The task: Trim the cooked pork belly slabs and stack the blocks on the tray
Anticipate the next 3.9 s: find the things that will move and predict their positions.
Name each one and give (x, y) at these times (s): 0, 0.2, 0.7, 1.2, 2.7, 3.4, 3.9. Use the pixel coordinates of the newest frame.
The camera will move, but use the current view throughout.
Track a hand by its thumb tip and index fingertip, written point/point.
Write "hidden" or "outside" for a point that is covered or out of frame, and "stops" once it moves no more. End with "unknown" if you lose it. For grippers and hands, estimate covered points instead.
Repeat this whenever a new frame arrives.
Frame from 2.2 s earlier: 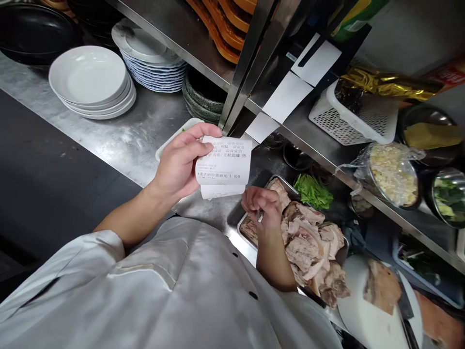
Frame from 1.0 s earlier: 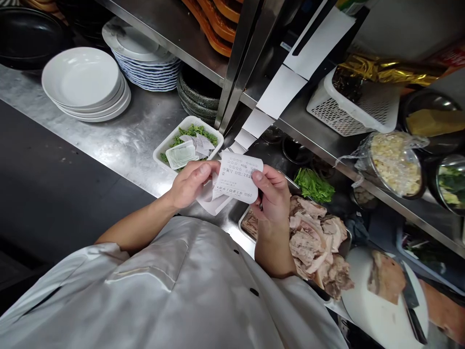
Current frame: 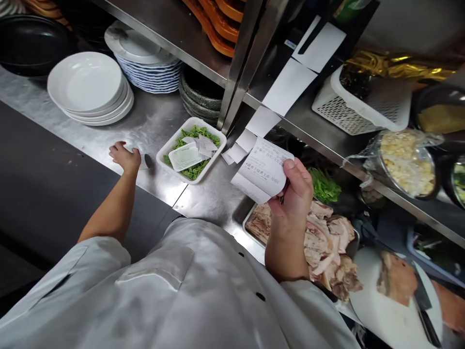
short strip of order tickets: (262, 172) (255, 168) (239, 195) (226, 187) (213, 190) (227, 180) (314, 193)
small metal clip: hidden hidden hidden hidden hidden (399, 70) (342, 206)
left hand: (142, 148)/(131, 147) (193, 150)/(198, 141) (248, 179)/(245, 180) (229, 182)/(230, 179) (213, 190)/(208, 181) (227, 182)/(224, 178) (315, 193)/(316, 189)
right hand: (287, 157)/(281, 166) (278, 154)/(270, 159) (252, 186)/(254, 190) (229, 211)/(232, 206) (339, 96)/(338, 93) (427, 34)/(415, 55) (360, 211)/(345, 203)

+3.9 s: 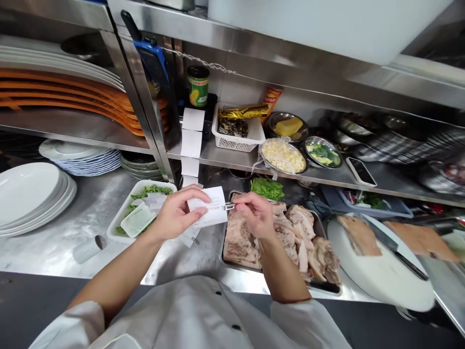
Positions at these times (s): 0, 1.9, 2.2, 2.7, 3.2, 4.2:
folded strip of order tickets: (187, 190) (187, 190) (191, 186) (190, 188) (58, 242) (84, 246)
small metal clip: hidden hidden hidden (237, 116) (242, 124) (186, 249)
left hand: (206, 207)/(208, 203) (184, 209)/(187, 202) (182, 202)/(182, 194) (186, 206)/(187, 205) (121, 197)/(127, 199) (132, 208)/(141, 209)
right hand: (236, 205)/(232, 204) (226, 141)/(225, 134) (229, 142)/(229, 139) (232, 118)/(232, 118) (233, 107)/(240, 114) (186, 252)/(193, 245)

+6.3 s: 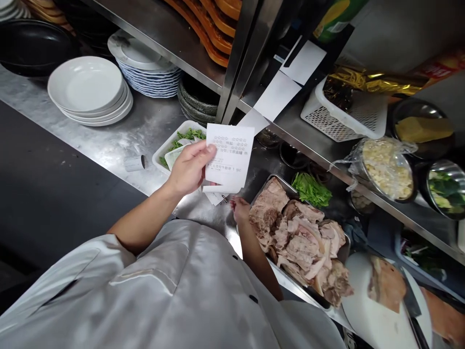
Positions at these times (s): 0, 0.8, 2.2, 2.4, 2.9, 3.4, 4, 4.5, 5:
folded strip of order tickets: (228, 158) (235, 171) (226, 179) (226, 181) (236, 186) (209, 160) (217, 162) (226, 168) (219, 163)
small metal clip: (226, 199) (261, 194) (250, 194) (258, 194) (250, 197) (239, 189) hidden hidden hidden
left hand: (216, 144)/(226, 150) (224, 162)/(230, 173) (215, 172)/(226, 179) (217, 174)/(227, 181) (225, 188)/(236, 189) (212, 167)/(211, 166) (209, 155)/(217, 163) (214, 155)/(227, 165) (207, 152)/(218, 160)
right hand: (235, 190)/(235, 199) (268, 193)/(274, 192) (255, 187)/(250, 191) (261, 200)/(261, 190) (257, 197)/(251, 196) (242, 184)/(238, 192) (347, 83)/(339, 101) (339, 90)/(340, 94) (373, 93)/(361, 111)

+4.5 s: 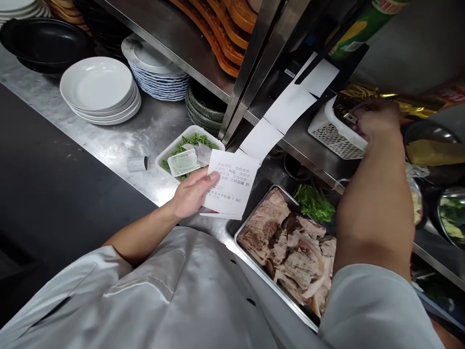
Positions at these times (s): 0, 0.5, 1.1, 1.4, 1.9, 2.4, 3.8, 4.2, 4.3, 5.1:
folded strip of order tickets: (230, 184) (222, 178) (261, 171) (257, 168) (235, 144) (215, 171) (202, 208) (203, 209) (205, 210) (205, 213)
small metal clip: hidden (378, 150) (269, 202) (274, 202) hidden hidden (249, 194) (232, 208) (234, 207) (254, 193)
left hand: (218, 172)/(230, 181) (211, 168)/(222, 173) (131, 155)/(125, 154) (180, 147)/(177, 142) (222, 154)/(226, 156) (201, 151)/(211, 160) (207, 211)/(204, 209) (199, 193)/(206, 192) (199, 195)/(209, 194) (212, 217)/(207, 215)
right hand: (350, 108)/(351, 112) (389, 121)/(374, 136) (267, 179)/(264, 193) (271, 175)/(265, 190) (320, 90)/(334, 73) unknown

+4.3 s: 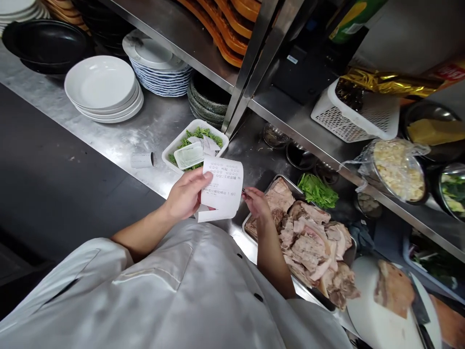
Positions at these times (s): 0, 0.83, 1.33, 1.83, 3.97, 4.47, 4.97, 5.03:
folded strip of order tickets: (221, 188) (216, 199) (223, 190) (223, 182) stops
small metal clip: (242, 195) (262, 179) hidden hidden hidden hidden hidden hidden
small metal clip: hidden hidden hidden hidden hidden hidden (289, 154) (259, 176)
left hand: (217, 172)/(223, 176) (223, 202)/(218, 202) (227, 199)/(226, 178) (228, 192)/(228, 168) (209, 165)/(218, 161) (212, 158)/(220, 159) (213, 162)/(220, 160) (214, 163)/(220, 161)
right hand: (243, 186)/(246, 190) (267, 175)/(266, 181) (298, 138)/(298, 136) (342, 98)/(345, 111) (338, 106)/(338, 117) unknown

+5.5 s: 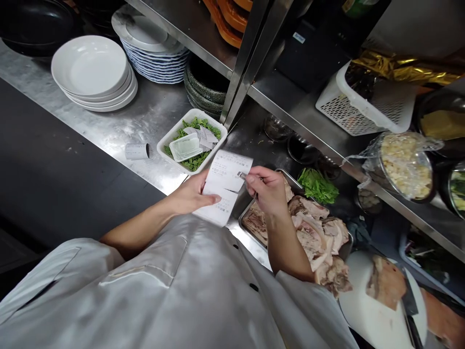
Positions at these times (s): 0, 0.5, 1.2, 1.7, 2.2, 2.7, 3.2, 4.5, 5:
folded strip of order tickets: (225, 186) (195, 191) (212, 189) (219, 188) (227, 181) (215, 201) hidden outside outside
small metal clip: (242, 175) (238, 184) (238, 177) (238, 177) hidden hidden hidden hidden hidden
small metal clip: hidden hidden (238, 190) (228, 190) (237, 180) hidden hidden hidden hidden
left hand: (223, 197)/(227, 177) (200, 181)/(200, 176) (216, 180)/(217, 174) (220, 182)/(225, 168) (222, 178)/(215, 175) (217, 203)/(219, 197) unknown
right hand: (244, 179)/(242, 180) (235, 176)/(239, 185) (250, 189)/(237, 189) (236, 187)/(228, 196) (238, 178)/(239, 180) (220, 207)/(222, 207) (214, 184)/(214, 182) outside outside

